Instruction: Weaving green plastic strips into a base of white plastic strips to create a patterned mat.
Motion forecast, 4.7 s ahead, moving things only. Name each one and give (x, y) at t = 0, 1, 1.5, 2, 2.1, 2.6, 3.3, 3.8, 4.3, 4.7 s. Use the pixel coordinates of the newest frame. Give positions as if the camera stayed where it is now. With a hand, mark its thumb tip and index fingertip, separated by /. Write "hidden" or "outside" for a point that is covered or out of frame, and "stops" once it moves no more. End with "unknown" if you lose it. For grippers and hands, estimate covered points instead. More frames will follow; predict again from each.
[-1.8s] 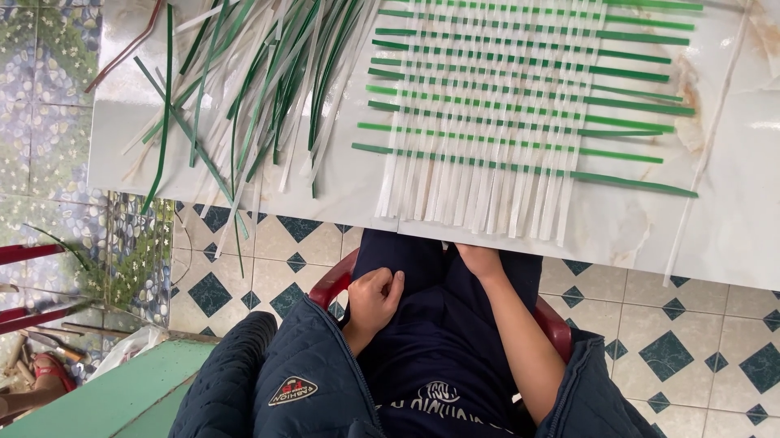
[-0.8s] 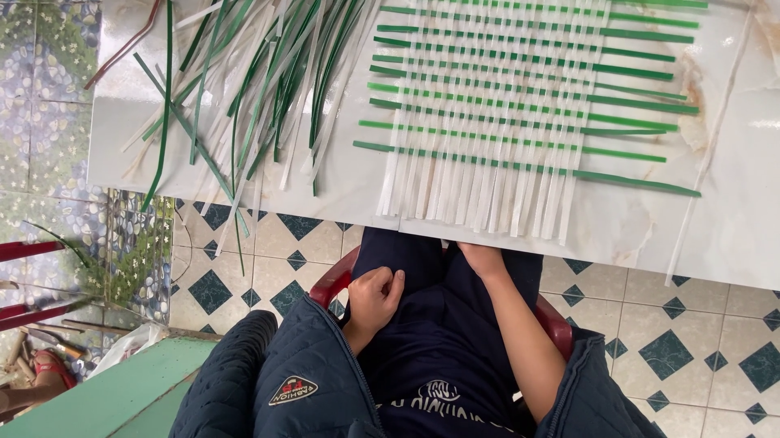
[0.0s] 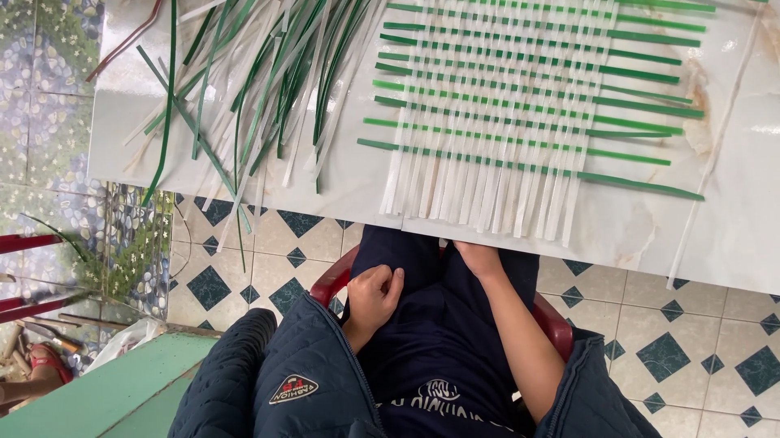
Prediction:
left hand: (397, 267)/(385, 294) (400, 266)/(387, 292) (403, 265)/(389, 291) (402, 265)/(390, 291) (403, 265)/(390, 291) (402, 265)/(389, 291) (408, 262)/(394, 288) (405, 260)/(391, 286) (403, 259)/(389, 285) (424, 279)/(403, 300)
right hand: (422, 240)/(432, 237) (425, 250)/(433, 246) (494, 180)/(505, 172) (482, 160)/(509, 122) (482, 161)/(510, 122) (483, 161)/(508, 122) (504, 172)/(508, 125) stops

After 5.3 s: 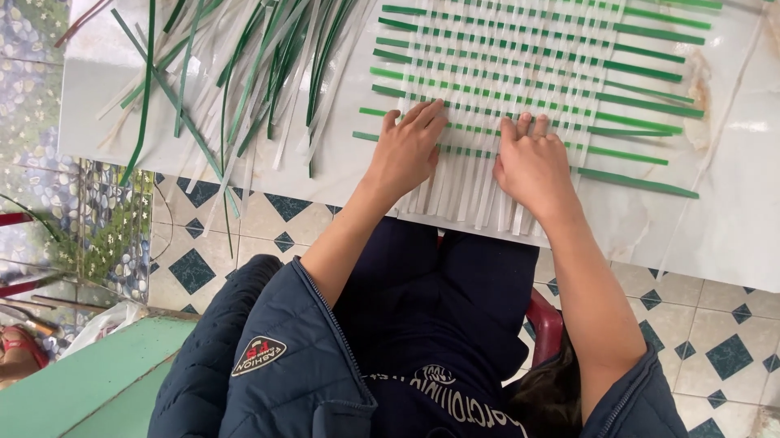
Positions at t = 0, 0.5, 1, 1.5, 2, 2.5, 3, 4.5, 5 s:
left hand: (429, 150)/(442, 124) (432, 151)/(442, 125) (431, 147)/(441, 125) (430, 151)/(441, 125) (430, 152)/(442, 124) (429, 151)/(441, 125) (430, 149)/(441, 123) (470, 171)/(447, 123) (470, 171)/(446, 125)
right hand: (501, 164)/(509, 124) (500, 166)/(508, 125) (500, 167)/(508, 125) (500, 166)/(508, 126) (500, 167)/(508, 126) (501, 163)/(508, 125) (500, 165)/(508, 125) (477, 150)/(475, 138) (478, 147)/(483, 147)

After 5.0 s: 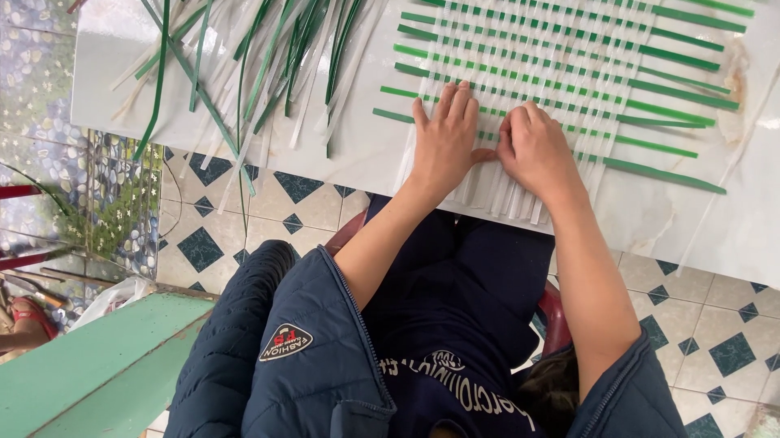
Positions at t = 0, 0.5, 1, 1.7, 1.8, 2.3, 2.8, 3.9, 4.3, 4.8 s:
dark green plastic strip: (548, 150) (547, 149) (547, 150) (547, 149) (547, 150) (546, 152) (545, 159) (539, 173) stops
right hand: (503, 133)/(507, 133) (506, 141)/(510, 138) (502, 139)/(503, 125) (499, 143)/(507, 138) (498, 144)/(507, 139) (498, 140)/(507, 141) (500, 144)/(508, 150) (509, 173)/(516, 177) (521, 159)/(525, 163) (517, 144)/(523, 144)

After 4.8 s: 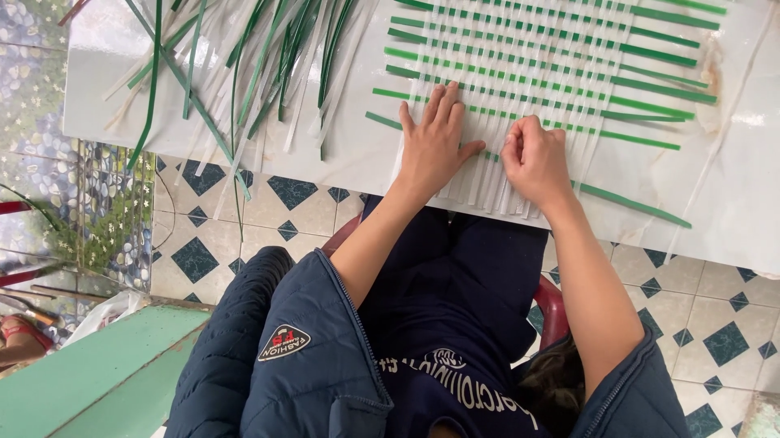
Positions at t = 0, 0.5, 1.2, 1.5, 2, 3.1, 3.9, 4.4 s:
left hand: (484, 144)/(460, 111) (492, 145)/(493, 142) (489, 145)/(493, 146) (493, 146)/(496, 148) (493, 146)/(498, 149) (493, 147)/(496, 150) (491, 147)/(496, 152) (435, 186)/(441, 191)
right hand: (507, 141)/(513, 140) (505, 140)/(511, 142) (490, 166)/(501, 137) (492, 165)/(502, 142) (495, 167)/(503, 145) (494, 164)/(503, 148) (493, 158)/(502, 152) (496, 160)/(501, 157)

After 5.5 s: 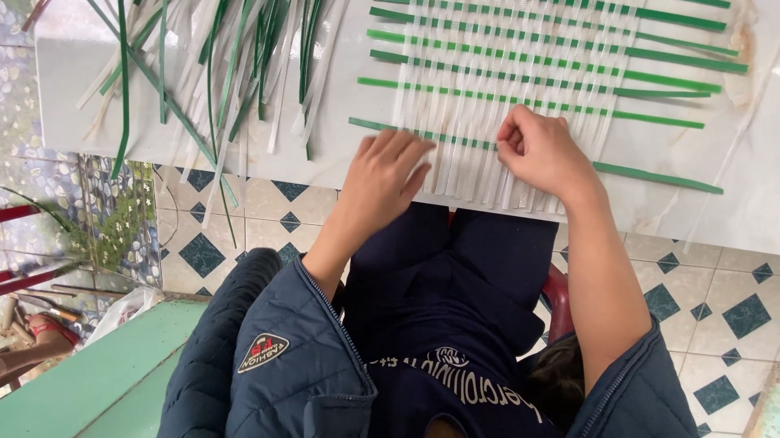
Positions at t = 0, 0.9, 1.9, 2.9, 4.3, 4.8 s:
dark green plastic strip: (535, 155) (530, 153) (530, 155) (535, 133) (538, 131) (547, 132)
left hand: (424, 164)/(433, 148) (413, 135)/(440, 110) (414, 135)/(440, 111) (411, 113)/(445, 99) (406, 114)/(446, 79) (408, 105)/(445, 89)
right hand: (502, 148)/(506, 141) (519, 157)/(518, 99) (523, 154)/(520, 100) (529, 129)/(525, 100) (540, 110)/(529, 76) (535, 108)/(537, 70)

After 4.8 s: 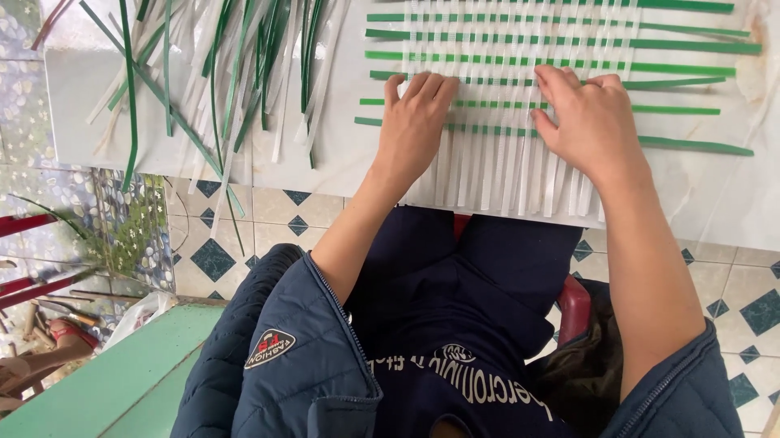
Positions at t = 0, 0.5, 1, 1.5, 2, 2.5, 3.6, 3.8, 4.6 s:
green and white woven mat: (517, 51) (530, 32) (525, 27) (529, 24) (528, 29) stops
left hand: (411, 111)/(448, 95) (434, 100)/(448, 92) (433, 96)/(448, 90) (439, 94)/(450, 90) (435, 104)/(448, 90) (427, 128)/(452, 88) (466, 115)/(456, 86) (502, 120)/(470, 73) (514, 125)/(491, 60)
right hand: (540, 110)/(541, 72) (522, 119)/(528, 89) (530, 104)/(523, 83) (525, 105)/(528, 87) (528, 126)/(529, 90) (516, 136)/(519, 78) (528, 118)/(534, 76) (546, 91)/(563, 51) (520, 95)/(570, 48)

